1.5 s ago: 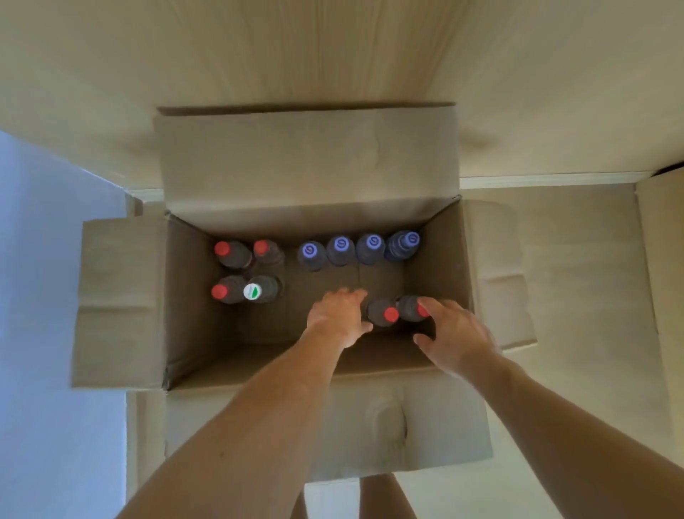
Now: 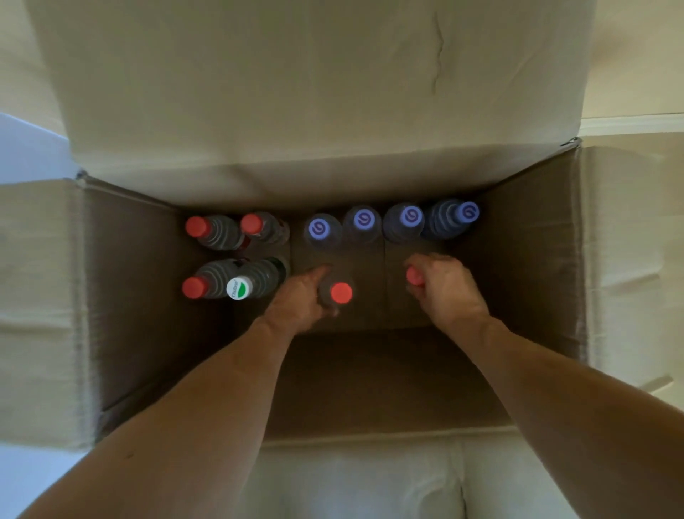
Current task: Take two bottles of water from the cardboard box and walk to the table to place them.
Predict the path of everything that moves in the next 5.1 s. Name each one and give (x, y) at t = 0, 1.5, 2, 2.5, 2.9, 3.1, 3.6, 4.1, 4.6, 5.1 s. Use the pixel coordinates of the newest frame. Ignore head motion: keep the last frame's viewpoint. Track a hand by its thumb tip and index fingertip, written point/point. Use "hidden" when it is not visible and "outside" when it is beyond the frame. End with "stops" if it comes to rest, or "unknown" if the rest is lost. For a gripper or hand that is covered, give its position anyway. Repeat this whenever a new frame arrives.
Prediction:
red-capped water bottle with red and white label: (333, 290) (354, 265) hidden hidden hidden hidden hidden hidden hidden hidden
red-capped water bottle with red and white label: (415, 275) (449, 276) hidden hidden hidden hidden hidden hidden hidden hidden
left hand: (336, 314)/(328, 264) (371, 216)/(351, 226) unknown
right hand: (410, 284)/(406, 262) (438, 189)/(413, 209) unknown

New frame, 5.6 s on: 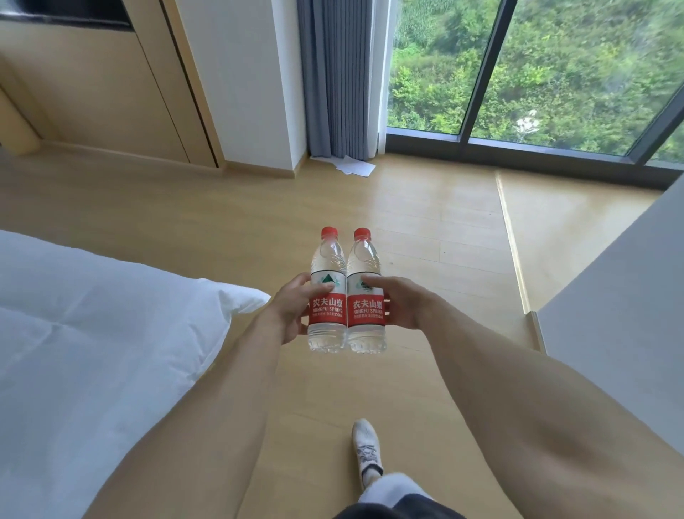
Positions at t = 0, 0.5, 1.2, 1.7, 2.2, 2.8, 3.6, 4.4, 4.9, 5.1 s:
red-capped water bottle with red and white label: (328, 292) (319, 206) (249, 148) (199, 132) (159, 111) (83, 99) (3, 87) outside outside outside
red-capped water bottle with red and white label: (364, 293) (348, 204) (272, 145) (219, 130) (176, 108) (101, 96) (21, 85) outside outside outside
left hand: (334, 287)/(329, 278) (321, 198)/(319, 200) (250, 141)/(246, 143) (200, 126)/(192, 127) (159, 105)/(151, 108) (83, 94)/(76, 96) (3, 82)/outside outside outside outside
right hand: (357, 281)/(358, 289) (340, 194)/(341, 205) (264, 138)/(270, 148) (210, 123)/(216, 132) (168, 104)/(173, 111) (93, 91)/(98, 99) (11, 81)/(16, 88) outside outside outside

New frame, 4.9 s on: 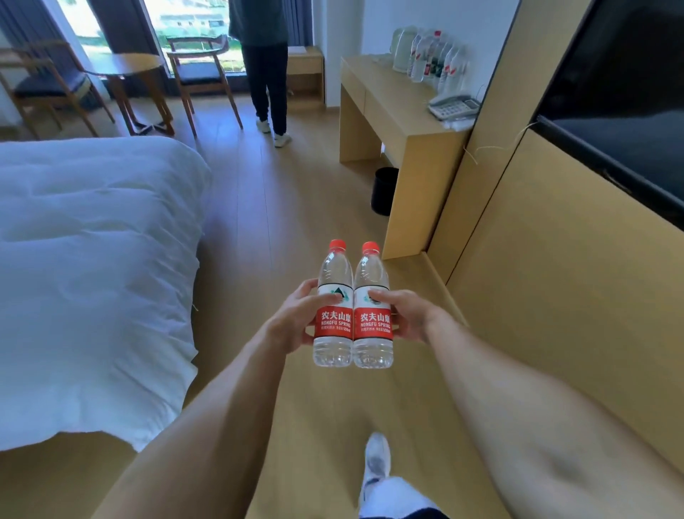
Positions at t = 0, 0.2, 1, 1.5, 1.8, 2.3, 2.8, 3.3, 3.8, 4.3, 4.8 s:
red-capped water bottle with red and white label: (335, 306) (329, 265) (317, 166) (302, 119) (302, 110) (311, 86) (338, 66) (373, 58) (399, 57) (407, 61) (409, 62)
red-capped water bottle with red and white label: (372, 307) (361, 263) (338, 165) (321, 122) (320, 113) (325, 90) (349, 75) (379, 68) (409, 62) (417, 62) (416, 68)
left hand: (343, 302)/(331, 286) (336, 258)/(326, 248) (322, 155)/(314, 155) (304, 111)/(301, 111) (304, 101)/(302, 104) (313, 78)/(311, 79) (339, 63)/(342, 63) (373, 57)/(380, 57) (396, 59)/(405, 57) (400, 69)/(413, 59) (402, 68)/(416, 59)
right hand: (363, 297)/(365, 302) (353, 251)/(355, 259) (333, 153)/(335, 162) (316, 110)/(318, 120) (314, 101)/(317, 111) (322, 79)/(323, 89) (346, 66)/(347, 76) (376, 59)/(382, 72) (403, 60)/(415, 63) (409, 65)/(422, 61) (408, 70)/(422, 68)

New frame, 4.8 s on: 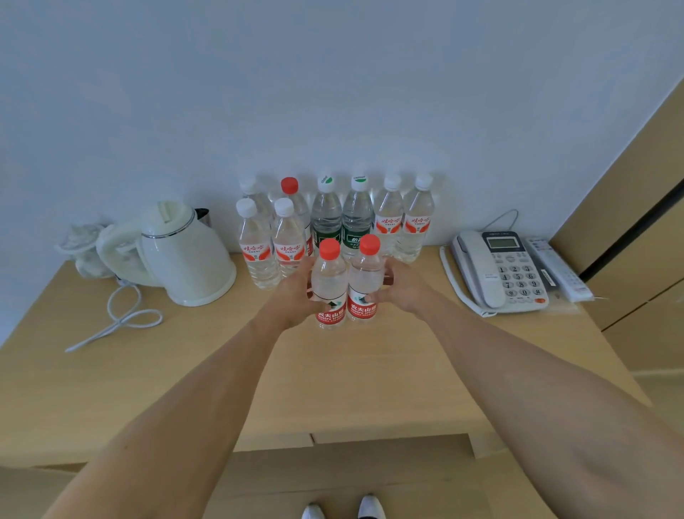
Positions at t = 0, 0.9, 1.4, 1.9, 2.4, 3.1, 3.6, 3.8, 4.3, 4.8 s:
red-capped water bottle with red and white label: (329, 285) (332, 257) (326, 241) (323, 239) (323, 238) (323, 240) (335, 234) (335, 234) (335, 234) hidden
red-capped water bottle with red and white label: (366, 280) (367, 280) (367, 274) (360, 246) (356, 239) (356, 241) (365, 241) stops
left hand: (329, 310)/(324, 264) (332, 228)/(328, 214) (321, 211)/(320, 203) (326, 229)/(322, 202) (324, 222)/(325, 198) (325, 225)/(324, 197) (336, 191)/(322, 170) (353, 177)/(340, 152) (505, 194)/(497, 169) outside
right hand: (366, 303)/(370, 268) (363, 271)/(371, 246) (365, 265)/(370, 241) (359, 237)/(362, 199) (360, 228)/(359, 196) (359, 229)/(361, 198) (369, 206)/(371, 182) (394, 193)/(395, 170) (549, 217)/(557, 201) outside

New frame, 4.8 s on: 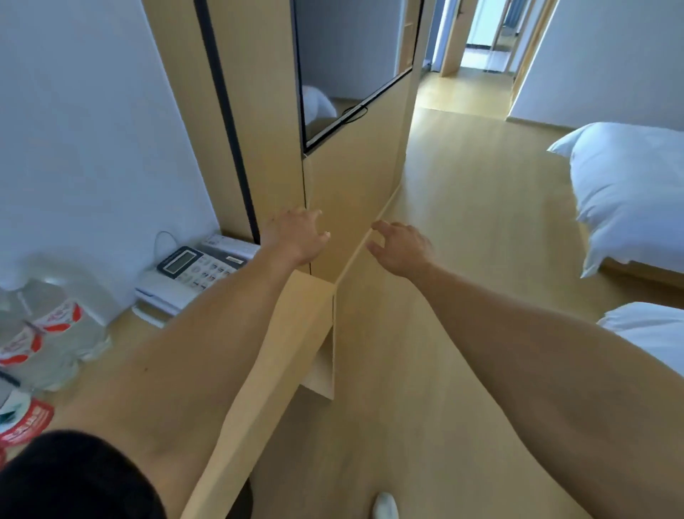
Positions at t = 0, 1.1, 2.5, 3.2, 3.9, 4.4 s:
left hand: (327, 231)/(318, 214) (542, 233)/(530, 223) (521, 132)/(515, 132) (519, 104)/(515, 106) (529, 82)/(525, 84) (529, 77)/(527, 78)
right hand: (366, 241)/(372, 224) (575, 245)/(584, 237) (539, 141)/(542, 142) (535, 109)/(539, 111) (542, 90)/(544, 92) (540, 82)/(543, 84)

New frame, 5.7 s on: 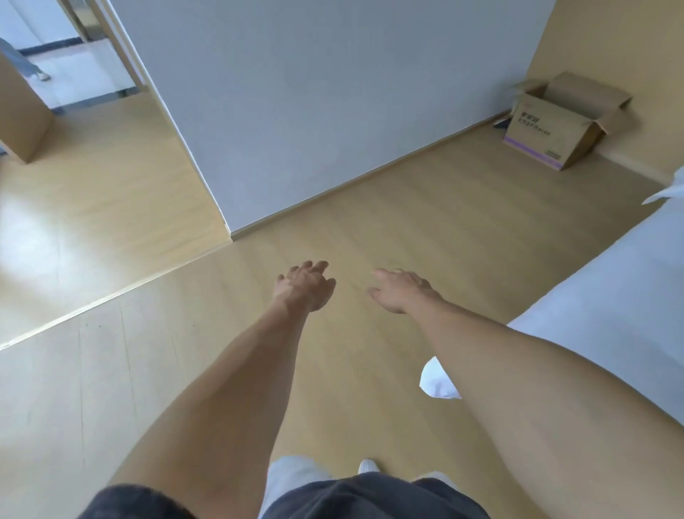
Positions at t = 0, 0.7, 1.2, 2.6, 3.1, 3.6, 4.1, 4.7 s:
left hand: (329, 279)/(324, 263) (363, 145)/(365, 140) (420, 107)/(422, 104) (536, 35)/(539, 37) (560, 27)/(563, 29) (577, 33)/(578, 36) (580, 51)/(580, 55) (565, 97)/(567, 98)
right hand: (370, 287)/(378, 275) (394, 153)/(404, 151) (439, 116)/(448, 117) (552, 39)/(560, 43) (577, 36)/(579, 41) (594, 37)/(600, 43) (590, 53)/(596, 60) (573, 98)/(578, 103)

